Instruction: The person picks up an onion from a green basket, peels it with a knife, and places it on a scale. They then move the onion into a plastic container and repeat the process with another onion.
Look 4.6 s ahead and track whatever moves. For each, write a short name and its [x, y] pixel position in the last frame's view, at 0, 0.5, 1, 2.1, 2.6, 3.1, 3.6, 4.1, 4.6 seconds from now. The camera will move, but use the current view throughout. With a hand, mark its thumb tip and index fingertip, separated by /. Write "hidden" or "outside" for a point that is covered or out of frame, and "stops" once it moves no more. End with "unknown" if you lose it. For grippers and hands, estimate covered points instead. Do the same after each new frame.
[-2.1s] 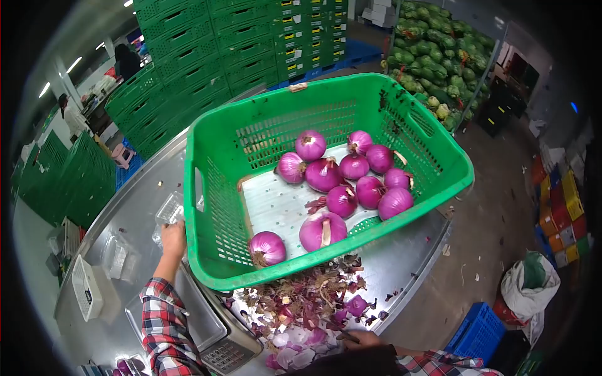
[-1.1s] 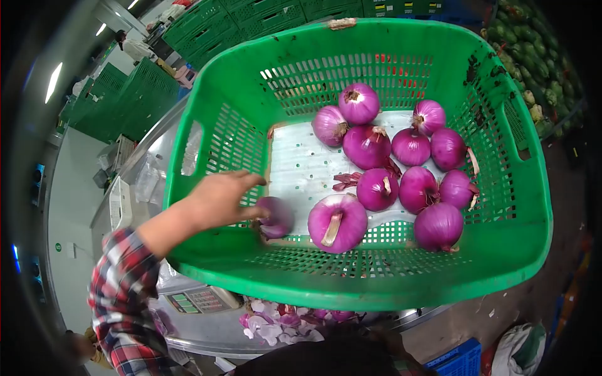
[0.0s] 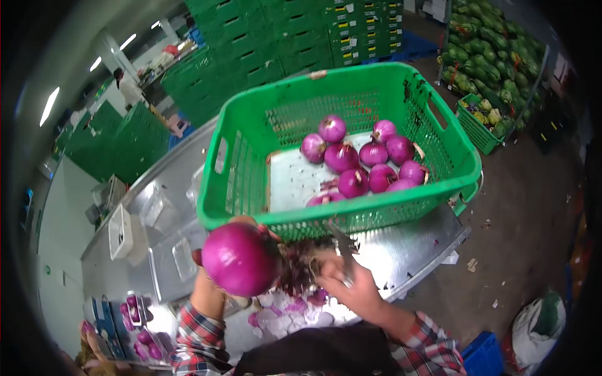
curved knife: [344, 249] [255, 315] [251, 319] [246, 312] [263, 310] [301, 295] [289, 291] [180, 209] [156, 250]
red onion: [241, 258] [243, 326] [236, 333] [236, 327] [234, 327] [164, 262] [176, 257] [176, 257] [158, 285]
clear plastic tray: [184, 258] [184, 258] [184, 258] [184, 258] [184, 258] [184, 258] [184, 258] [184, 258] [168, 293]
left hand: [188, 250]/[255, 220] [204, 315]/[245, 308] [219, 350]/[223, 311] [209, 332]/[228, 309] [215, 335]/[223, 311] [171, 268]/[154, 250] [152, 267]/[137, 255] [162, 287]/[162, 284] [156, 308]/[156, 301]
right hand: [321, 283]/[319, 261] [268, 315]/[248, 305] [272, 319]/[246, 308] [249, 319]/[238, 303] [276, 301]/[263, 286] [304, 299]/[300, 293] [289, 300]/[287, 293] [180, 222]/[186, 212] [159, 262]/[163, 260]

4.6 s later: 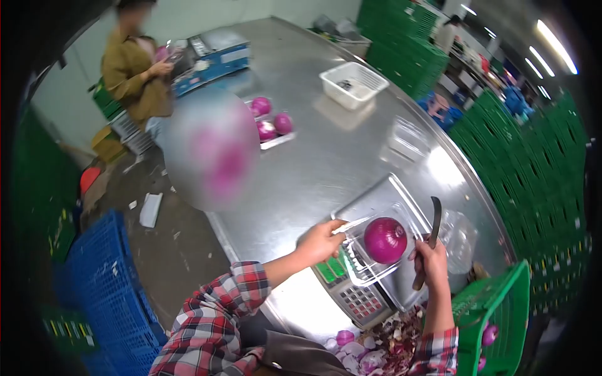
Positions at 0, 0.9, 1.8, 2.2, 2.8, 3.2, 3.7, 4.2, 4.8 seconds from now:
curved knife: [433, 235] [324, 236] outside outside outside outside hidden hidden outside
red onion: [385, 240] [243, 192] [219, 147] stops
large pale purple onion: hidden hidden hidden [444, 358] [444, 358] [444, 358] [444, 358] [446, 361] [493, 361]
clear plastic tray: [374, 254] [243, 202] [218, 156] stops
clear plastic tray: hidden hidden [481, 250] [468, 243] [454, 247] [410, 251] stops
left hand: [344, 234]/[349, 225] [253, 208]/[262, 193] [444, 235]/[452, 231] [451, 257]/[452, 256] [446, 257]/[454, 257] [463, 296]/[468, 290] [478, 362]/[483, 355] [453, 371]/[454, 350] [504, 363]/[503, 346]
right hand: [418, 240]/[416, 240] [311, 250]/[312, 243] outside/[374, 373] outside outside outside outside outside outside

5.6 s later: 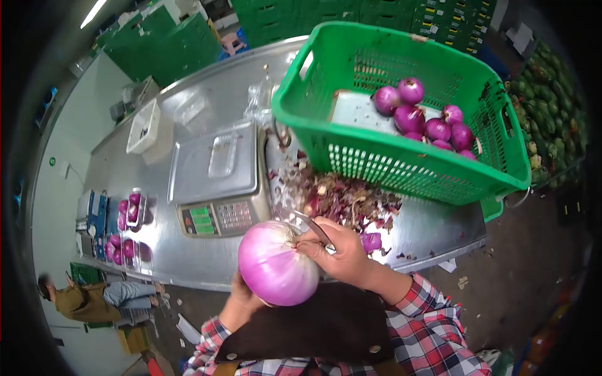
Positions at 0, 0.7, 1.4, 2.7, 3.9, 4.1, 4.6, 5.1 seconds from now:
curved knife: [317, 232] [266, 286] [313, 248] [259, 285] [272, 272] [275, 272] [266, 270] [305, 241]
large pale purple onion: [278, 263] [253, 289] [243, 280] [236, 287] [243, 285] [235, 289] [253, 284] [234, 266]
left hand: [236, 259]/[270, 236] [213, 274]/[254, 261] [215, 237]/[255, 241] [198, 277]/[242, 261] [218, 254]/[266, 251] [211, 259]/[260, 249] [215, 253]/[258, 255] [200, 270]/[239, 239]
right hand: [297, 252]/[295, 239] [301, 279]/[275, 260] [302, 263]/[308, 267] [291, 280]/[267, 256] [292, 267]/[263, 248] [290, 267]/[264, 248] [283, 267]/[271, 249] [296, 252]/[296, 243]

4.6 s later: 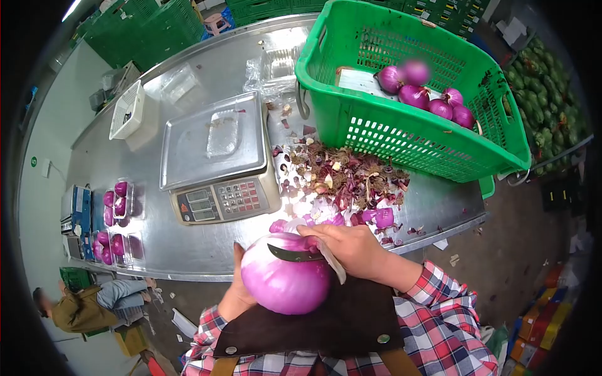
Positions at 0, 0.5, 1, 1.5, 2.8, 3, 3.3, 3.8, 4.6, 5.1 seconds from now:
curved knife: [299, 255] [334, 218] [236, 98] [215, 89] [157, 219] [169, 223] [236, 226] [342, 234] [366, 226] [379, 221]
large pale purple onion: [286, 273] [274, 254] [208, 137] [211, 127] [152, 249] [146, 247] [122, 248] stops
clear plastic tray: [223, 133] [223, 133] [223, 133] [223, 133] [157, 247] [153, 250] [129, 248] [133, 253] stops
clear plastic tray: hidden hidden [280, 65] [280, 65] [280, 65] [280, 65] [280, 65] [280, 65] [279, 57] [279, 52]
left hand: [230, 241]/[278, 238] [223, 265]/[256, 222] [219, 168]/[181, 124] [209, 143]/[184, 123] [152, 256]/[137, 252] [161, 244]/[145, 234] [134, 248]/[119, 239] [247, 83]/[256, 72] [270, 73]/[268, 73] [281, 53]/[277, 53]
right hand: [317, 249]/[304, 229] [328, 231]/[321, 221] [218, 107]/[223, 116] [214, 100]/[222, 94] [162, 231]/[164, 223] [174, 236]/[173, 230] [234, 241]/[234, 238] [334, 246]/[332, 243] [369, 230]/[365, 231] [369, 232]/[367, 230]

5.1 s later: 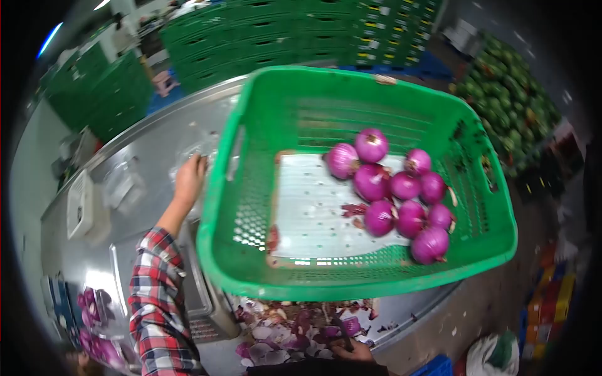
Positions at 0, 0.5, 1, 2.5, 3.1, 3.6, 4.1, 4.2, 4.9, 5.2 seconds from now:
curved knife: [343, 334] [356, 342] [405, 327] [420, 325] outside outside outside outside outside outside
purple onion: [430, 244] [430, 244] [430, 244] [447, 281] outside outside outside outside outside outside
clear plastic tray: [199, 160] [161, 255] hidden hidden [152, 283] stops
left hand: [201, 162]/[199, 160] [154, 284]/[148, 277] [212, 211]/[200, 167] [503, 331]/[443, 201] outside outside outside outside outside/[228, 372] outside
right hand: [334, 349]/[332, 343] [342, 357]/[341, 353] [396, 330]/[396, 329] [403, 341]/[397, 335] outside outside outside outside/[284, 374] outside outside

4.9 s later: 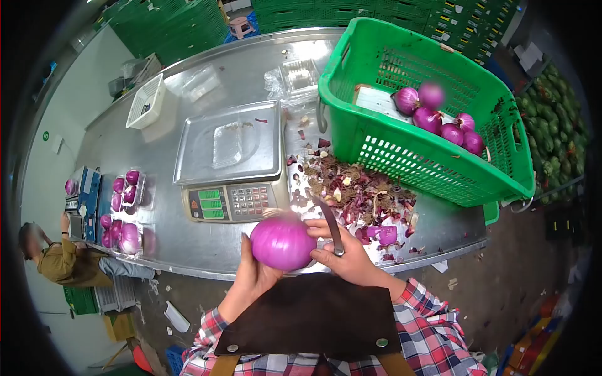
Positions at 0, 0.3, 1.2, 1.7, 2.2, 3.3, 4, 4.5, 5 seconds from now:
curved knife: [332, 227] [297, 253] [334, 231] [260, 134] [224, 109] [159, 198] [219, 215] hidden hidden
purple onion: [283, 243] [277, 263] [267, 254] [231, 160] [219, 137] [164, 240] [143, 185] [121, 189] [121, 189]
clear plastic tray: [228, 145] [228, 145] [228, 145] [228, 145] [228, 145] [161, 231] [148, 186] [128, 191] [128, 191]
clear tray with two onions: [132, 186] [132, 186] [132, 186] [132, 186] [132, 186] [132, 186] [128, 185] [108, 186] [108, 186]
clear tray with two onions: [118, 193] [118, 193] [118, 193] [118, 193] [118, 193] [118, 193] [114, 195] [96, 194] [96, 194]
left hand: [242, 232]/[280, 222] [242, 237]/[292, 242] [261, 279]/[246, 223] [237, 187]/[211, 141] [227, 151]/[202, 127] [148, 249]/[146, 245] [151, 189]/[141, 175] unknown
right hand: [313, 255]/[309, 230] [321, 256]/[301, 236] [330, 241]/[320, 229] [244, 148]/[250, 149] [219, 122]/[226, 120] [165, 211]/[168, 209] [216, 234]/[221, 235] unknown

